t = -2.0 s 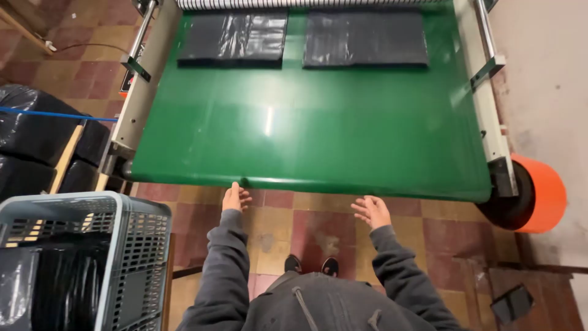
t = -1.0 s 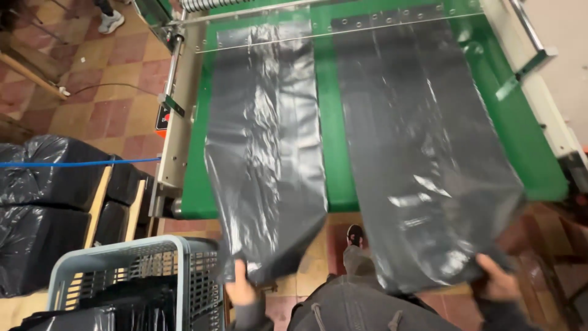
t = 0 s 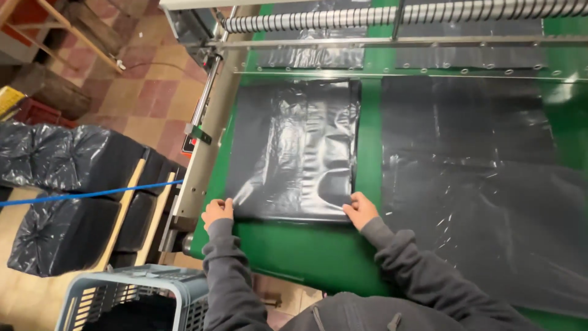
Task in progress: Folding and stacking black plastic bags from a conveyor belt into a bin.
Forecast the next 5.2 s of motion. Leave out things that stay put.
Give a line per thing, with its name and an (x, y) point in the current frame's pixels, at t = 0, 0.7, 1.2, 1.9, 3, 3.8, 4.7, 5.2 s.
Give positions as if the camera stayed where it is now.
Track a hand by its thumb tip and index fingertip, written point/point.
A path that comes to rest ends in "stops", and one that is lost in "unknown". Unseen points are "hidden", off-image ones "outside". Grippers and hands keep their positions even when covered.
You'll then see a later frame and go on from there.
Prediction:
narrow stack of black plastic bags: (294, 152) (303, 174) (308, 171) (306, 204) (299, 255) (270, 268) stops
wide stack of black plastic bags: (482, 188) (482, 188) (482, 188) (482, 188) (482, 188) (448, 194) (431, 176) (438, 190)
left hand: (230, 199)/(224, 205) (286, 202)/(273, 184) (293, 157)/(296, 147) (266, 241)/(255, 216) (264, 250)/(258, 249) (393, 161)/(392, 151) (377, 240)/(360, 230) (402, 171)/(414, 168)
right hand: (343, 208)/(348, 201) (368, 210)/(381, 196) (347, 110)/(358, 101) (353, 243)/(345, 234) (339, 297)/(336, 292) (525, 177)/(529, 170) (463, 116)/(464, 91) (470, 126)/(469, 116)

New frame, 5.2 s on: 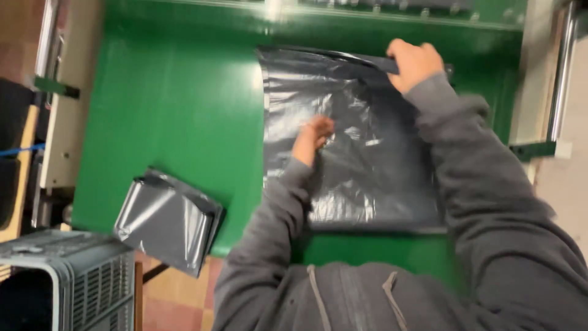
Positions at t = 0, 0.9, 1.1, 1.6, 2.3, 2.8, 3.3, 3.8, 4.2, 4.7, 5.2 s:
narrow stack of black plastic bags: (169, 221) (169, 221) (169, 221) (169, 221) (223, 250) (265, 273) outside outside hidden hidden hidden
wide stack of black plastic bags: (354, 143) (367, 205) (395, 235) (416, 228) (218, 270) (228, 296) outside outside outside stops
left hand: (311, 122)/(327, 118) (319, 265)/(316, 254) (368, 226)/(363, 229) (378, 203)/(363, 193) (194, 236)/(177, 232) (212, 248)/(215, 246) outside outside outside (230, 317)/(223, 328) (258, 307)/(249, 310)
right hand: (393, 70)/(394, 57) (340, 262)/(337, 238) (388, 281)/(379, 277) (431, 260)/(431, 259) (279, 258)/(284, 250) (285, 251)/(290, 222) outside outside outside (333, 306)/(339, 315) (337, 303)/(335, 318)

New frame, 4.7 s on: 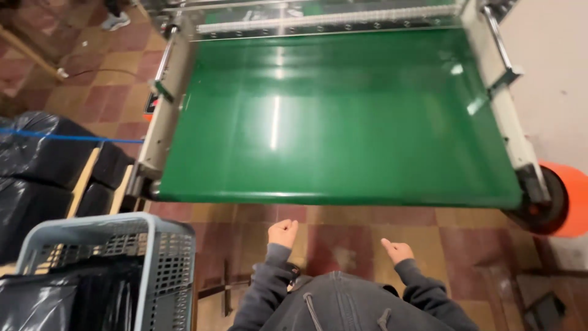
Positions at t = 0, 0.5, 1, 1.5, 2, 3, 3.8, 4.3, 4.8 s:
narrow stack of black plastic bags: (255, 32) (255, 32) (255, 32) (247, 118) (235, 139) (265, 86) (269, 126) (271, 124) (267, 114)
wide stack of black plastic bags: (370, 19) (370, 19) (370, 19) (401, 128) (414, 153) (411, 106) stops
left hand: (293, 224)/(287, 235) (312, 244)/(304, 245) (277, 220)/(275, 219) (218, 205)/(230, 210) (209, 230)/(212, 230) (207, 153)/(201, 161) (261, 101)/(265, 96) (195, 105)/(213, 110) (232, 167)/(231, 156)
right hand: (383, 240)/(391, 255) (387, 228)/(388, 246) (395, 216)/(397, 218) (390, 211)/(389, 215) (490, 211)/(490, 199) (312, 129)/(319, 123) (295, 74)/(301, 67) (312, 138)/(304, 134) (283, 152)/(279, 130)

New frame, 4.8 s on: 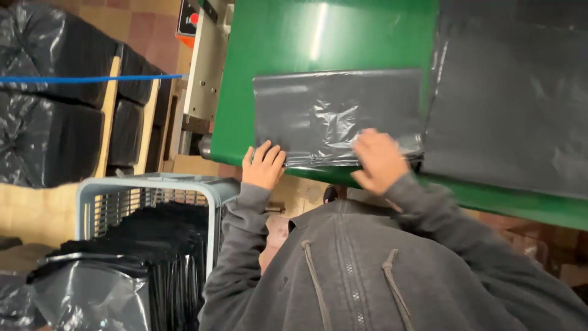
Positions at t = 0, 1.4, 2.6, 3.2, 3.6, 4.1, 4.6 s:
narrow stack of black plastic bags: (338, 118) (288, 138) stops
wide stack of black plastic bags: (510, 97) (491, 57) (465, 57) (482, 76) (492, 100) (523, 144) (561, 144)
left hand: (285, 166)/(284, 154) (425, 117)/(415, 95) (441, 87)/(428, 65) (367, 24)/(398, 27) (438, 154)/(436, 125) (486, 120)/(487, 136) (524, 115)/(515, 111)
right hand: (353, 169)/(353, 143) (567, 41)/(587, 10) outside (558, 85)/(544, 78) (520, 155)/(523, 127) (523, 197)/(520, 199) (562, 187)/(561, 196)

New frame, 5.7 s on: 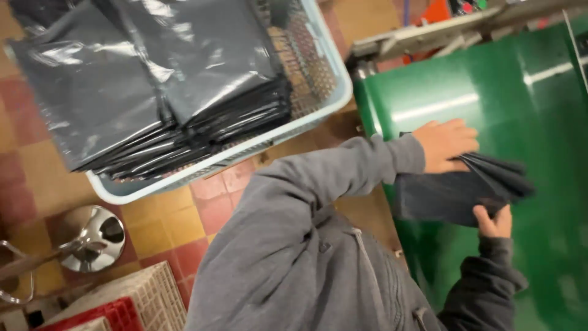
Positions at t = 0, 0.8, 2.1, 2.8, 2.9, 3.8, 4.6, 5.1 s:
narrow stack of black plastic bags: (441, 198) (239, 40) hidden hidden hidden hidden hidden hidden
wide stack of black plastic bags: (459, 182) (207, 17) (191, 24) stops
narrow stack of black plastic bags: hidden hidden hidden outside outside (548, 115) (568, 163) outside
left hand: (465, 163)/(468, 145) (200, 52)/(175, 24) (397, 186)/(380, 193) (392, 180)/(383, 183) (391, 172)/(384, 178) (378, 131)/(360, 133) outside (435, 95)/(419, 83)
right hand: (479, 208)/(496, 189) (289, 47)/(299, 40) (412, 270)/(406, 263) (442, 291)/(437, 281) (443, 295)/(438, 285) (434, 322)/(432, 316) (493, 247)/(490, 244) (478, 238)/(488, 228)

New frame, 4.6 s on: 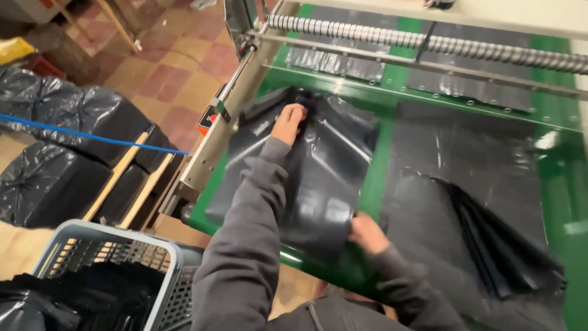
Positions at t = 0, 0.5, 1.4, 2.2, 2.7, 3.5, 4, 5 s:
narrow stack of black plastic bags: (294, 170) (307, 155) (303, 145) (305, 170) (294, 185) (310, 200) (299, 183) (299, 183)
wide stack of black plastic bags: (469, 216) (469, 216) (469, 216) (469, 216) (469, 216) (469, 216) (441, 209) (426, 194)
left hand: (298, 115)/(298, 113) (233, 197)/(220, 200) (238, 184)/(230, 188) (244, 102)/(272, 113) (249, 229)/(249, 201) (267, 186)/(269, 193) (383, 182)/(387, 157) (397, 122)/(390, 118)
right hand: (345, 230)/(347, 228) (349, 230)/(349, 219) (363, 113)/(372, 96) (343, 189)/(334, 175) (282, 229)/(281, 199) (332, 230)/(333, 229) (477, 245)/(495, 223) (511, 114)/(515, 106)

